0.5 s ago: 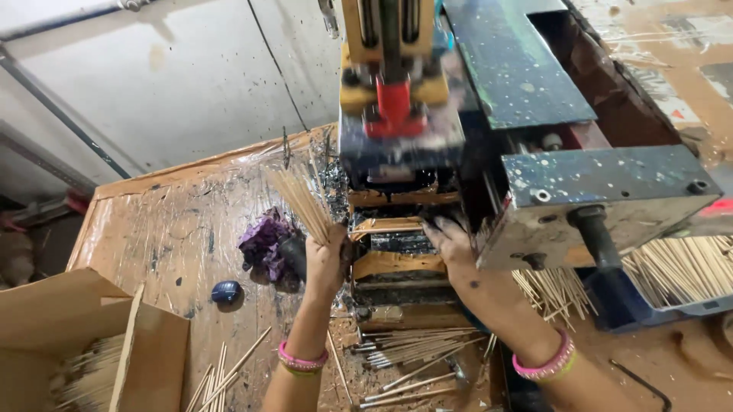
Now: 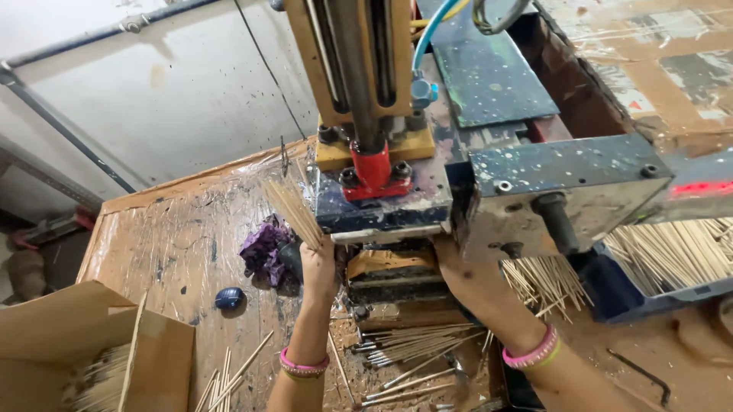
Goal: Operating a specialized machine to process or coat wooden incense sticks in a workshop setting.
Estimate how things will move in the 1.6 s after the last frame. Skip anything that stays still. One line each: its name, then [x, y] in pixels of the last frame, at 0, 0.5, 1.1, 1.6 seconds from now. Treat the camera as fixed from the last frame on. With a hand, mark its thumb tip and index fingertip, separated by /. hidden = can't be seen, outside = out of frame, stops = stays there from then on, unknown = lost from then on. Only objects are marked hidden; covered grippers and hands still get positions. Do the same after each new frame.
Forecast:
bundle of thin wooden sticks: [295, 213] [256, 315] [287, 229] [308, 208]
single wooden stick: hidden [305, 283] [373, 249] hidden
left hand: [328, 234]/[330, 250] [295, 315]/[301, 318] [324, 251]/[318, 268] [340, 241]/[333, 247]
right hand: [446, 262]/[433, 243] [546, 297]/[554, 274] [430, 263]/[414, 244] [455, 262]/[438, 234]

